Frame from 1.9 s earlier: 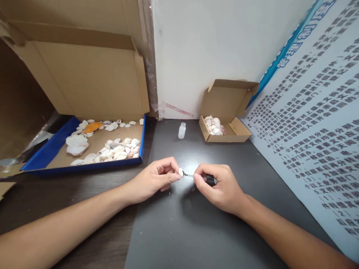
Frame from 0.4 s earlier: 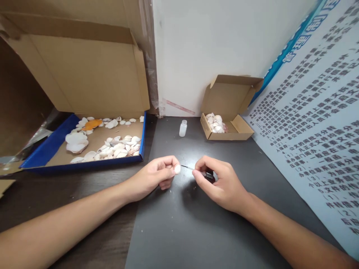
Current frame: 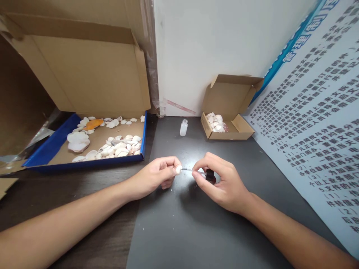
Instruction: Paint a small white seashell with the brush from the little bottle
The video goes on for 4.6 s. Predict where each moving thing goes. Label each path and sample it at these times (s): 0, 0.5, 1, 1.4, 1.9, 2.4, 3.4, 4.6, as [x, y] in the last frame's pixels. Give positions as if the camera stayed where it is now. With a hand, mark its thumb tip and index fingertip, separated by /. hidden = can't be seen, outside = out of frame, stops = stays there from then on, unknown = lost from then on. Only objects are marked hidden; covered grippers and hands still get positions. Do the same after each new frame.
right hand: [195, 174]/[195, 177] [196, 176]/[196, 180] [197, 175]/[198, 181] [196, 176]/[198, 181] [195, 179]/[196, 185] [197, 174]/[199, 180] [194, 182]/[196, 186] [200, 171]/[200, 178]

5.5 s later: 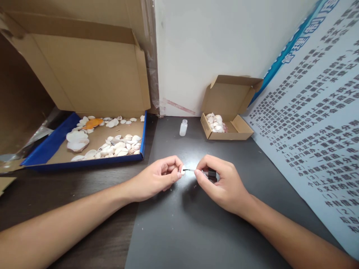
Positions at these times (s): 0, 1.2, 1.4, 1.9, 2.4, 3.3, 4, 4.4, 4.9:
small white seashell: [182, 171] [183, 171] [183, 172] [180, 169] [178, 170] [181, 167] stops
left hand: [188, 173]/[180, 175] [187, 174]/[181, 176] [187, 175]/[181, 176] [185, 170]/[180, 175] [184, 173]/[177, 176] [184, 172]/[179, 174] [182, 169]/[178, 169] [182, 168]/[173, 169] [183, 169]/[174, 171]

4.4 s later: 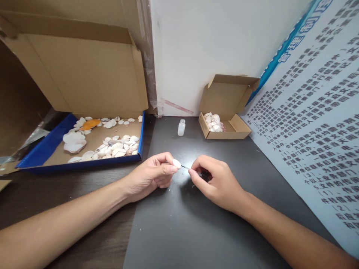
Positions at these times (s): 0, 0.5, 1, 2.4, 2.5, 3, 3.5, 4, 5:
small brush with black cap: [200, 173] [202, 177] [207, 178] [205, 180] [203, 178] [204, 178] [201, 172] [202, 176] [201, 173]

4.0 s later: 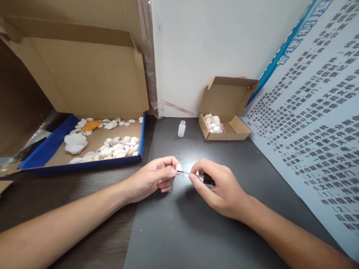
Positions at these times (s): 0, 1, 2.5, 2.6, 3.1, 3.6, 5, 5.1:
small white seashell: [179, 169] [179, 170] [181, 173] [181, 174] stops
small brush with black cap: [201, 176] [200, 173] [205, 170] [206, 170] [206, 176] [207, 179] [205, 179] [204, 179]
left hand: [180, 171]/[176, 172] [180, 171]/[176, 173] [184, 176]/[179, 177] [184, 176]/[179, 178] [185, 177]/[178, 178] [186, 180]/[179, 181] [185, 177]/[178, 179] [186, 177]/[179, 179]
right hand: [192, 175]/[193, 180] [193, 173]/[195, 177] [197, 170]/[199, 178] [197, 170]/[199, 178] [195, 175]/[201, 184] [196, 178]/[205, 187] [194, 176]/[203, 185] [194, 178]/[202, 186]

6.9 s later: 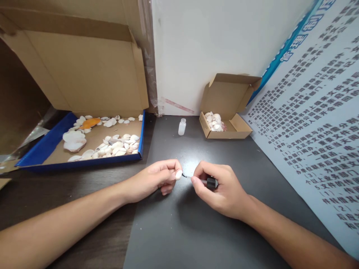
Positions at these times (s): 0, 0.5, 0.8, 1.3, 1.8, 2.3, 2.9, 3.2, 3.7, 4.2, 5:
small white seashell: [178, 175] [179, 175] [177, 172] [178, 172] [178, 173] [179, 172] [180, 167] [180, 165] [179, 166] [180, 167] [181, 170]
small brush with black cap: [205, 182] [201, 186] [205, 177] [201, 181] [201, 174] [203, 177] stops
left hand: [181, 178]/[177, 178] [181, 178]/[176, 179] [179, 174]/[174, 174] [177, 175]/[173, 175] [178, 175]/[174, 175] [179, 175]/[176, 176] [180, 170]/[178, 173] [182, 168]/[179, 172] [183, 169]/[174, 173] [183, 171]/[175, 174] [185, 174]/[176, 174]
right hand: [193, 180]/[200, 188] [190, 186]/[196, 193] [194, 176]/[198, 183] [191, 180]/[194, 185] [193, 175]/[196, 180] [195, 178]/[196, 181] [197, 175]/[198, 179] [197, 175]/[197, 179] [196, 177]/[200, 184] [196, 175]/[200, 184] [195, 172]/[198, 181]

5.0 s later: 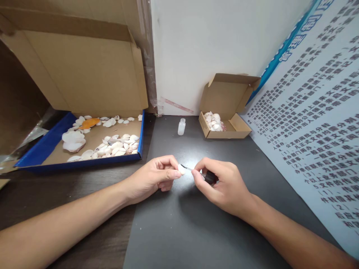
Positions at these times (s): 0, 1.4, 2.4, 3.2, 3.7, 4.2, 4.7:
small white seashell: [181, 170] [181, 169] [182, 174] [185, 180] stops
small brush with black cap: [204, 175] [208, 174] [206, 177] [206, 185] [210, 177] [205, 178] [204, 169]
left hand: [185, 174]/[176, 174] [183, 171]/[179, 172] [187, 175]/[177, 177] [190, 182]/[181, 184] [189, 181]/[181, 183] [189, 180]/[180, 181] [188, 182]/[182, 183]
right hand: [195, 172]/[198, 181] [198, 175]/[199, 180] [198, 175]/[200, 181] [199, 184]/[207, 191] [201, 178]/[207, 185] [197, 177]/[203, 184] [197, 166]/[198, 173]

